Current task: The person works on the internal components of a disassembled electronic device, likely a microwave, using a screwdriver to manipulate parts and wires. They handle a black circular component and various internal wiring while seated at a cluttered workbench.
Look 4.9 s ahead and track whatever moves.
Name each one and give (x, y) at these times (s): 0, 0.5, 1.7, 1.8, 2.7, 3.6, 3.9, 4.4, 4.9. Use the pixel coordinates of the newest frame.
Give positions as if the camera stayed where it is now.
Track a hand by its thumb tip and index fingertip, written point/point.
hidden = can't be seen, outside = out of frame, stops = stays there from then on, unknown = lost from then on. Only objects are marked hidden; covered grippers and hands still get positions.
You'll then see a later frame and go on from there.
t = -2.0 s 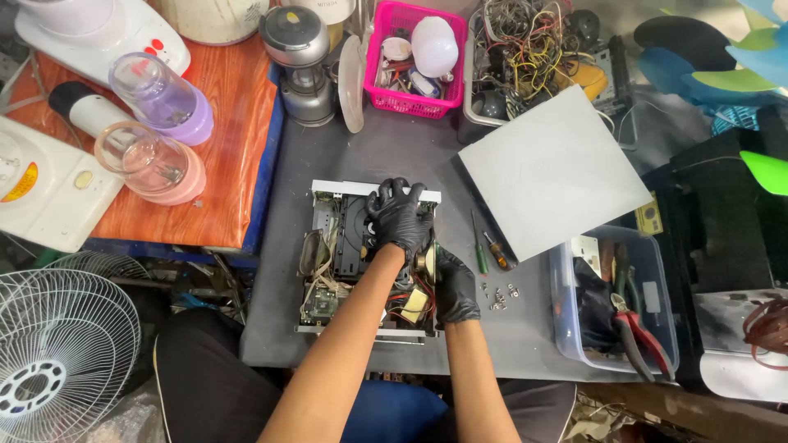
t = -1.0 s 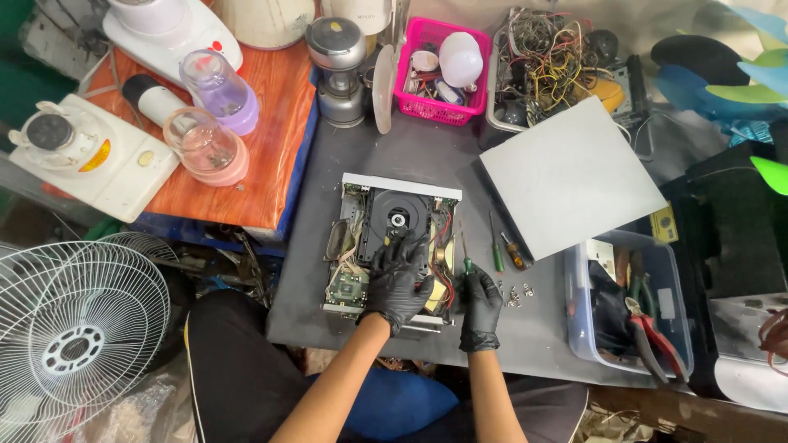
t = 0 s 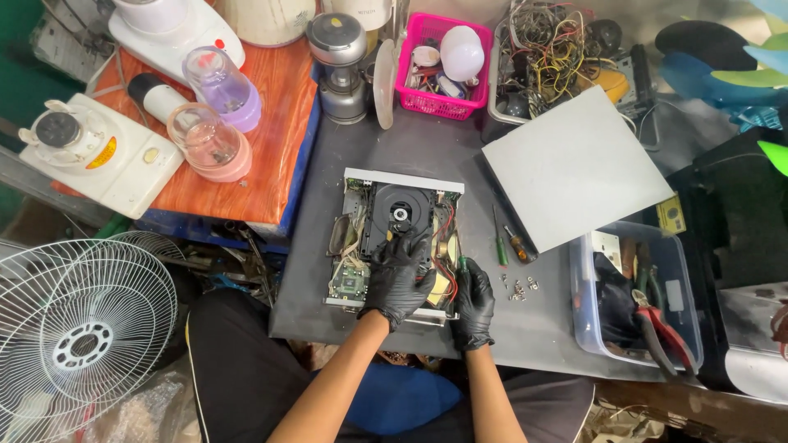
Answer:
green-handled screwdriver: (462, 260) (463, 261) (414, 242) (412, 245) (410, 243) (422, 222) (428, 212) (423, 213) (413, 213)
black disc tray with silver front: (400, 207) (400, 207) (400, 207) (400, 207) (400, 207) (401, 177) (405, 164) stops
left hand: (433, 275)/(426, 243) (426, 279)/(413, 238) (390, 261)/(375, 224) (389, 260)/(375, 223) (393, 260)/(378, 227) stops
right hand: (464, 270)/(465, 261) (466, 271)/(466, 261) (399, 260)/(428, 230) (401, 263)/(425, 232) (395, 260)/(407, 236) (420, 238)/(426, 222) (423, 222)/(432, 216) (418, 233)/(426, 214) (412, 222)/(423, 205)

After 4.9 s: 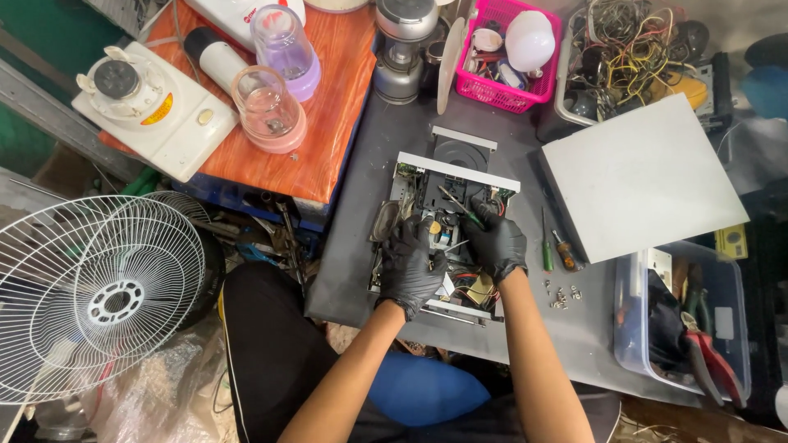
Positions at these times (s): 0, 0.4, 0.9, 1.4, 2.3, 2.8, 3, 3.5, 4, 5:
green-handled screwdriver: (463, 209) (462, 219) (469, 203) (469, 198) (462, 218) (462, 234) (457, 228) (453, 233) (452, 223) (448, 236)
black disc tray with silver front: (461, 155) (459, 163) (461, 151) (462, 148) (459, 168) (454, 199) (454, 197) (454, 197) (459, 170) (462, 163)
left hand: (438, 258)/(430, 220) (439, 258)/(429, 220) (439, 259)/(432, 224) (439, 260)/(431, 223) (442, 263)/(445, 237) (436, 260)/(436, 227) (436, 259)/(432, 222) (434, 253)/(422, 212) (434, 252)/(417, 203) (433, 253)/(414, 203)
right hand: (462, 219)/(474, 202) (463, 231)/(473, 221) (467, 211)/(478, 204) (465, 208)/(476, 199) (455, 232)/(463, 216) (458, 256)/(460, 231) (456, 248)/(463, 228) (447, 256)/(450, 233) (447, 245)/(448, 227) (452, 245)/(456, 223)

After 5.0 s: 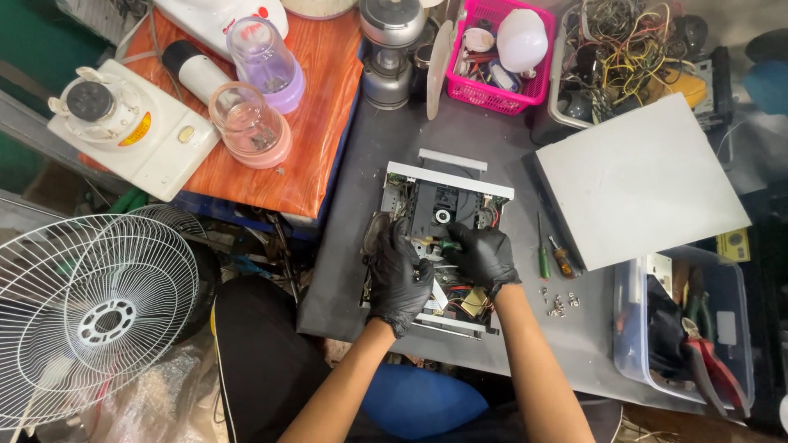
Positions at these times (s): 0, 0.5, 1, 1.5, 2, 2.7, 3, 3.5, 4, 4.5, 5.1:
green-handled screwdriver: (441, 246) (439, 237) (437, 213) (437, 215) (475, 214) (517, 264) (511, 263) hidden hidden hidden hidden
left hand: (424, 267)/(402, 217) (425, 263)/(402, 213) (426, 264)/(404, 214) (425, 267)/(406, 217) (426, 268)/(424, 242) (430, 266)/(428, 271) (435, 273)/(432, 276) (452, 285)/(448, 287) (450, 284)/(447, 283) (438, 267)/(438, 266) (443, 276)/(442, 252)
right hand: (445, 255)/(449, 232) (442, 250)/(447, 227) (447, 228)/(448, 216) (441, 232)/(444, 222) (461, 235)/(467, 221) (511, 267)/(514, 275) (509, 268)/(515, 274) (454, 241)/(463, 242) (459, 237)/(463, 238) (478, 232)/(473, 224) (464, 249)/(467, 230)

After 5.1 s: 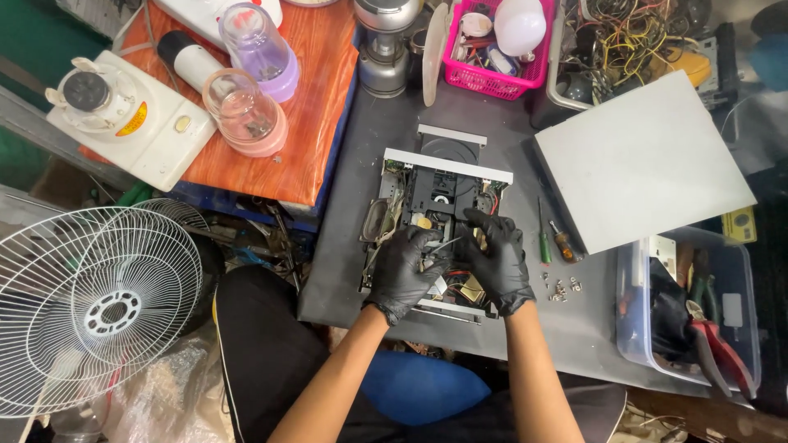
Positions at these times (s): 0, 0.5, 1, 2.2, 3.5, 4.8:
white flat ribbon cable: (440, 284) (440, 284) (435, 266) hidden hidden hidden
left hand: (443, 262)/(441, 237) (424, 275)/(444, 222) (389, 256)/(407, 214) (372, 257)/(372, 246) (362, 272)/(363, 266) (431, 272)/(419, 253)
right hand: (463, 235)/(465, 215) (451, 268)/(451, 258) (432, 272)/(444, 274) (398, 260)/(393, 252) (386, 259)/(387, 248) (434, 259)/(429, 241)

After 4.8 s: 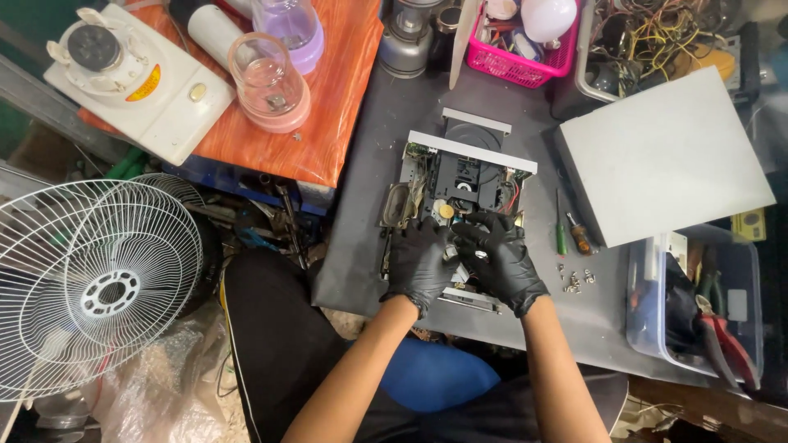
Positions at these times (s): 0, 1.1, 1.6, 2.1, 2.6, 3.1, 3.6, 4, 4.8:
white flat ribbon cable: hidden (458, 252) (462, 255) (462, 265) (462, 268) (458, 256) (462, 268) (467, 273) (467, 273)
left hand: (454, 261)/(442, 242) (449, 262)/(449, 230) (447, 268)/(445, 248) (444, 269)/(448, 255) (451, 256)/(451, 250) (456, 242)/(452, 246) (458, 246)/(450, 250) (457, 254)/(448, 249) (477, 270)/(470, 270)
right hand: (460, 248)/(455, 230) (466, 259)/(470, 258) (475, 263)/(474, 262) (487, 256)/(485, 253) (470, 278)/(461, 257) (470, 280)/(463, 271) (474, 273)/(469, 265) (510, 265)/(502, 251) (512, 258)/(507, 246)

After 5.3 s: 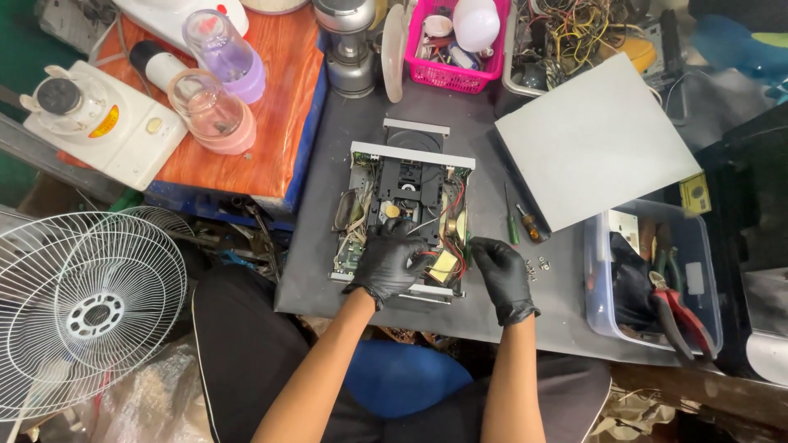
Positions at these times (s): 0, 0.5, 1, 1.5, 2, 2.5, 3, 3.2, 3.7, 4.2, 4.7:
left hand: (427, 260)/(421, 259) (421, 257)/(415, 256) (425, 256)/(417, 255) (444, 204)/(441, 194) (447, 185)/(443, 176) (447, 186)/(441, 170) (448, 186)/(441, 173) (447, 187)/(441, 174) (450, 186)/(441, 175) (441, 168)/(444, 162) (362, 217)/(355, 186)
right hand: (472, 246)/(470, 241) (461, 262)/(465, 268) (474, 254)/(472, 258) (447, 185)/(449, 178) (445, 182)/(449, 176) (453, 181)/(461, 177) (467, 194)/(467, 180) (458, 193)/(461, 184) (455, 199)/(451, 191) (479, 190)/(479, 180) (405, 218)/(395, 207)

